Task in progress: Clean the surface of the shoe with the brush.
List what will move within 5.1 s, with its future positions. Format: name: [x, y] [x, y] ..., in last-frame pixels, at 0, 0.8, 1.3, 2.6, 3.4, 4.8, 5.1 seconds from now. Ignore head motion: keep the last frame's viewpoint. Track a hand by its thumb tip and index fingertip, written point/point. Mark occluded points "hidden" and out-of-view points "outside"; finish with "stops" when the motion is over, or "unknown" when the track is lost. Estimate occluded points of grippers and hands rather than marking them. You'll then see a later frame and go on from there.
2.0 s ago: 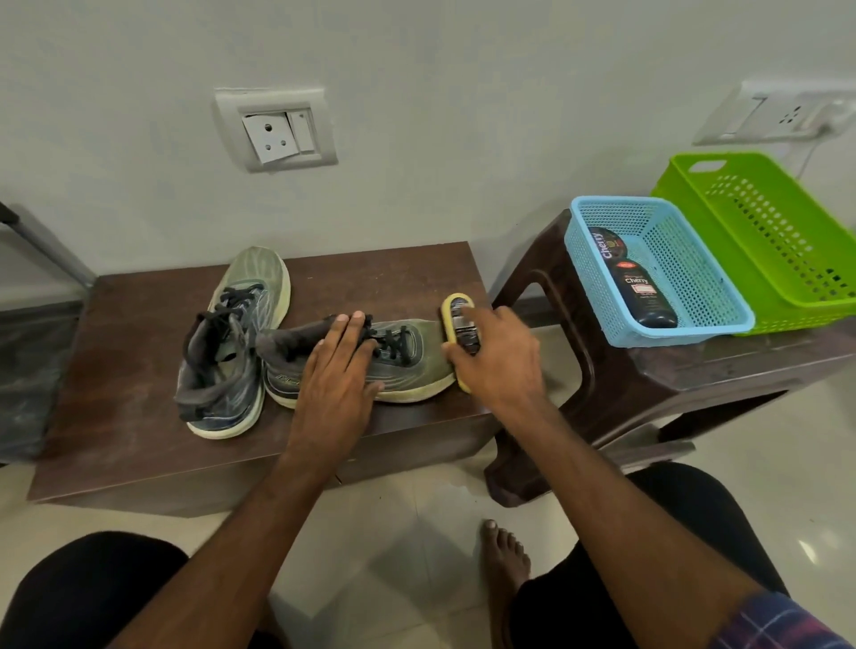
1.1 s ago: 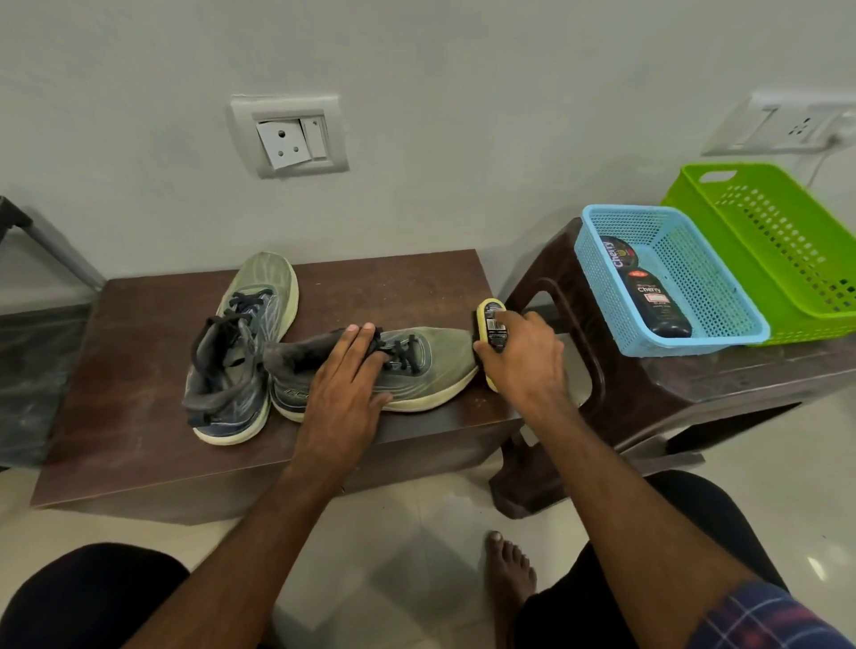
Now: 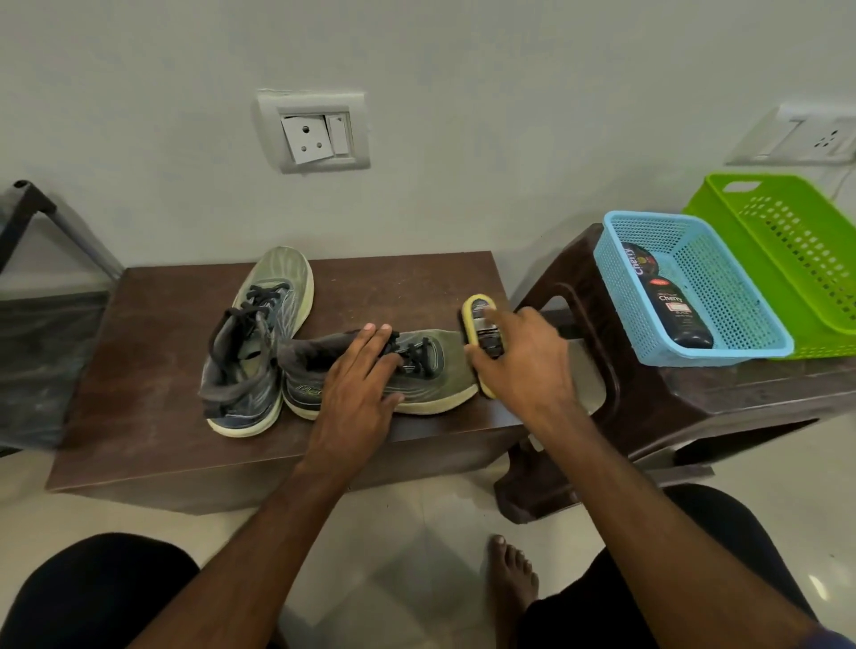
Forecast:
gray-green sneaker: [383, 372] [376, 375] [379, 373] [392, 374] [370, 344] [401, 313] [414, 331]
yellow shoe brush: [486, 344] [465, 348] [469, 345] [484, 416] [455, 370] [426, 367] [450, 358]
left hand: [399, 401]/[399, 363] [402, 411]/[405, 370] [396, 413]/[406, 372] [356, 375]/[380, 340] [444, 427]/[350, 373] [401, 399]/[371, 360] [404, 410]/[365, 361]
right hand: [470, 345]/[491, 310] [447, 353]/[468, 316] [456, 353]/[471, 317] [461, 407]/[474, 376] [434, 362]/[452, 329] [430, 388]/[407, 354] [448, 375]/[432, 342]

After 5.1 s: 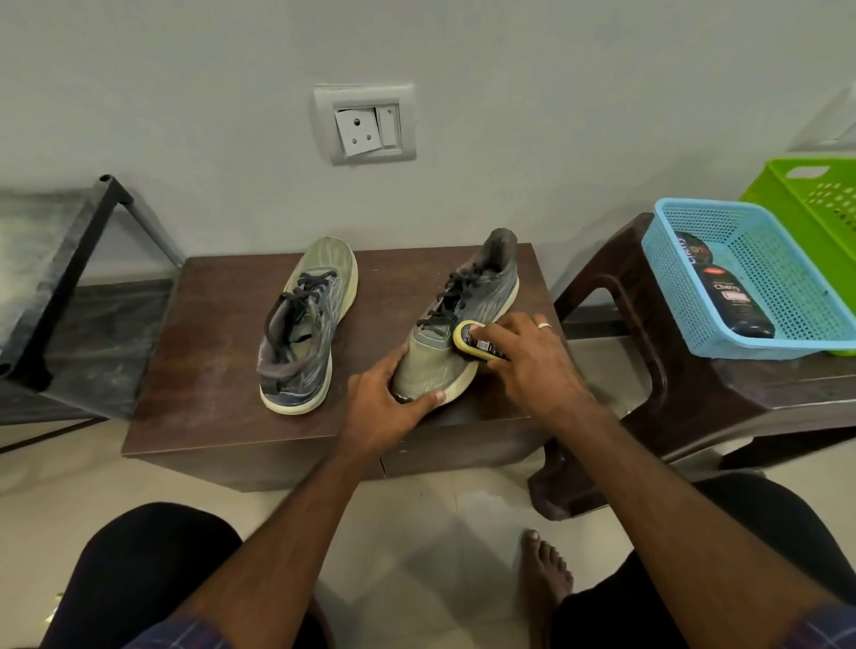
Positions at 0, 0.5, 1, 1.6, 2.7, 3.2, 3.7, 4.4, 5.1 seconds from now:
gray-green sneaker: [457, 317] [460, 319] [454, 315] [447, 299] [454, 307] [452, 299] [462, 307] [448, 314] [449, 325]
yellow shoe brush: [492, 345] [479, 360] [499, 354] [465, 356] [475, 330] [466, 372] [467, 364] [480, 321] [480, 338]
left hand: [447, 394]/[409, 346] [460, 408]/[419, 340] [456, 400]/[414, 349] [456, 389]/[423, 358] [451, 393]/[424, 364] [454, 394]/[428, 368] [454, 398]/[422, 367] [456, 384]/[407, 334] [444, 408]/[426, 333]
right hand: [490, 362]/[474, 329] [474, 379]/[463, 343] [492, 369]/[486, 334] [466, 378]/[452, 340] [473, 349]/[462, 313] [472, 389]/[449, 359] [465, 381]/[449, 346] [472, 334]/[475, 294] [471, 350]/[474, 312]

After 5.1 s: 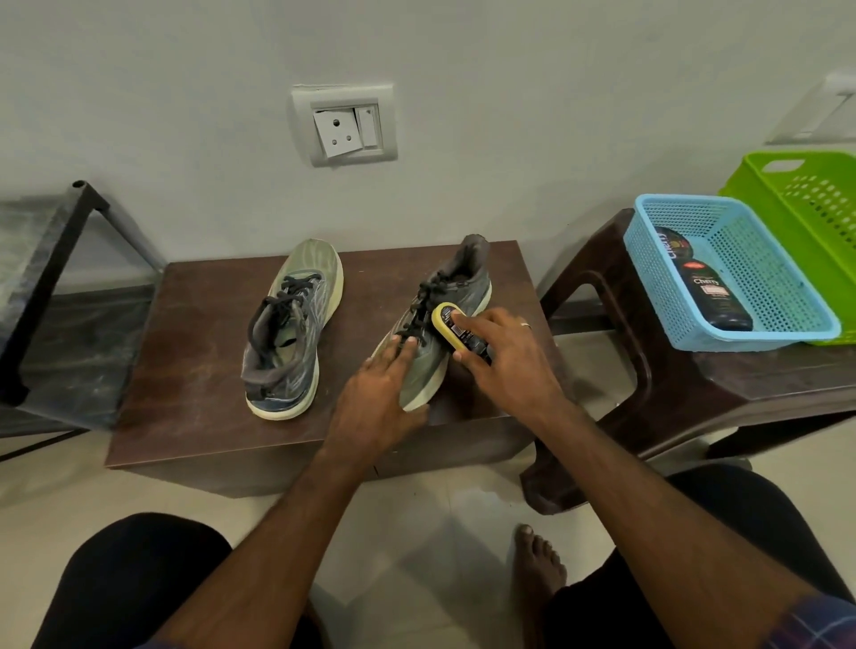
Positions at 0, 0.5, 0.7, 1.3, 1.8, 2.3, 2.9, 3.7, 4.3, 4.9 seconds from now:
gray-green sneaker: [435, 325] [434, 316] [432, 311] [427, 313] [429, 313] [407, 328] [422, 328] [426, 332] stops
yellow shoe brush: [465, 337] [477, 321] [445, 354] [487, 327] [475, 325] [476, 321] [467, 315] [473, 309] [471, 303] [447, 336]
left hand: [432, 408]/[412, 333] [434, 403]/[396, 336] [435, 397]/[397, 332] [432, 392]/[392, 327] [434, 395]/[395, 328] [419, 414]/[377, 350] [440, 407]/[387, 338] [439, 415]/[392, 343] [437, 415]/[389, 327] [435, 416]/[392, 329]
right hand: [457, 350]/[460, 312] [467, 335]/[471, 295] [444, 370]/[435, 330] [477, 338]/[478, 299] [466, 338]/[466, 300] [468, 334]/[473, 296] [461, 327]/[463, 291] [468, 325]/[465, 288] [465, 319]/[467, 279] [447, 352]/[439, 314]

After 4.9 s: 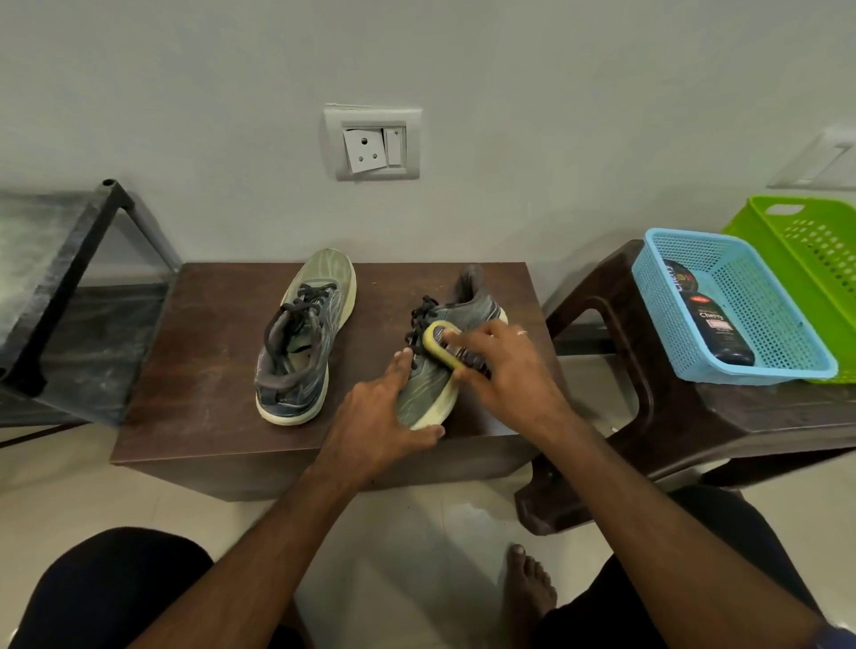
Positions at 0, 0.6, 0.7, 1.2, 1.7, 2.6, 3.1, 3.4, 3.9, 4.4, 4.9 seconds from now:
gray-green sneaker: [445, 345] [445, 348] [439, 349] [449, 333] [444, 348] [442, 347] [449, 351] [440, 358] [452, 346] [431, 358] [427, 352]
yellow shoe brush: [459, 353] [497, 321] [485, 324] [454, 381] [470, 359] [484, 331] [514, 317] [517, 353] [511, 367] [508, 358] [521, 342]
left hand: [444, 431]/[405, 342] [446, 429]/[408, 342] [443, 425]/[403, 340] [446, 424]/[411, 340] [448, 426]/[411, 341] [445, 425]/[411, 342] [438, 432]/[414, 348] [416, 438]/[415, 359] [441, 433]/[420, 335] [415, 425]/[398, 338] [419, 408]/[415, 328]
right hand: [459, 369]/[453, 331] [489, 332]/[496, 295] [474, 343]/[481, 304] [446, 383]/[444, 342] [462, 369]/[460, 330] [475, 349]/[477, 309] [502, 329]/[515, 295] [503, 338]/[522, 325] [495, 349]/[513, 335] [493, 347]/[511, 320] [509, 334]/[522, 309]

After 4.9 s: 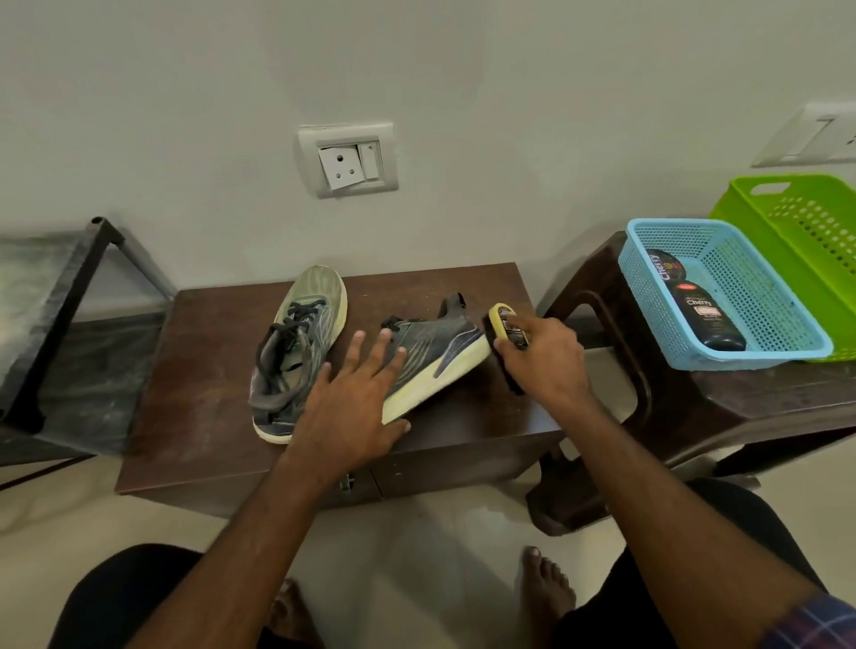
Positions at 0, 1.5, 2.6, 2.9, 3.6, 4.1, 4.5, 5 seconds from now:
gray-green sneaker: [415, 361] [428, 371] [426, 369] [431, 371] [425, 372] [431, 369] stops
yellow shoe brush: [510, 344] [512, 346] [482, 347] [516, 342] [473, 356] [508, 345] [528, 351] [514, 343]
left hand: [411, 418]/[402, 338] [413, 435]/[416, 364] [422, 420]/[409, 356] [421, 422]/[409, 359] [422, 416]/[410, 353] stops
right hand: [496, 336]/[508, 310] [499, 350]/[505, 320] [475, 357]/[480, 320] [509, 346]/[517, 314] [468, 367]/[472, 329] [500, 350]/[506, 317] [518, 352]/[528, 325] [504, 349]/[515, 319]

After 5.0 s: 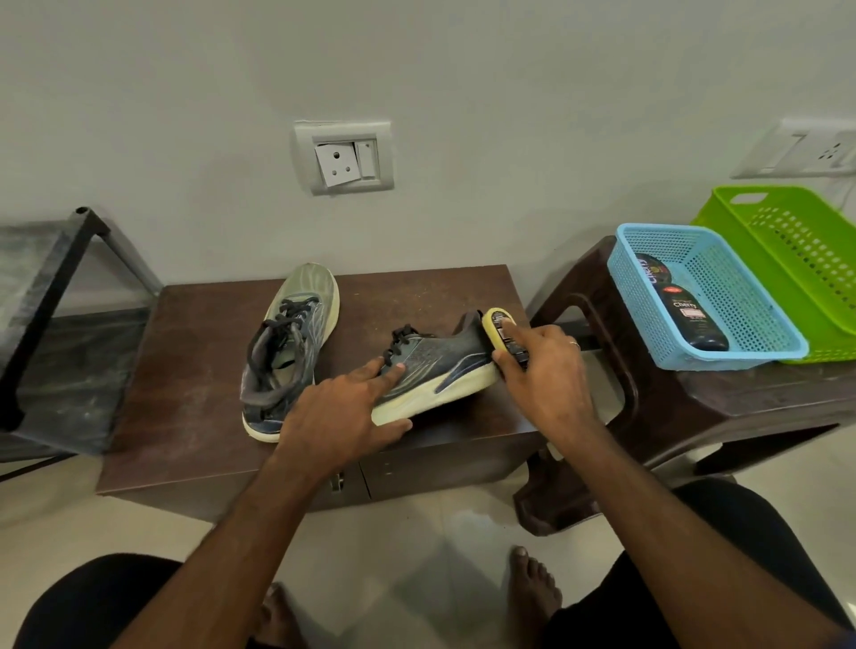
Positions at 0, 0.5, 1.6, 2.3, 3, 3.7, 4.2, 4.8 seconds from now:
yellow shoe brush: [508, 343] [479, 342] [472, 356] [507, 357] [493, 342] [477, 343] [530, 345] [534, 392]
left hand: [414, 413]/[407, 350] [413, 413]/[406, 351] [417, 418]/[423, 358] [417, 414]/[420, 359] [413, 413]/[391, 345] [409, 418]/[395, 352] [407, 421]/[399, 361] [378, 347]/[399, 313]
right hand: [498, 349]/[509, 319] [473, 357]/[481, 320] [471, 370]/[472, 330] [493, 351]/[508, 325] [485, 358]/[491, 320] [474, 355]/[477, 315] [515, 357]/[533, 328] [514, 382]/[510, 352]

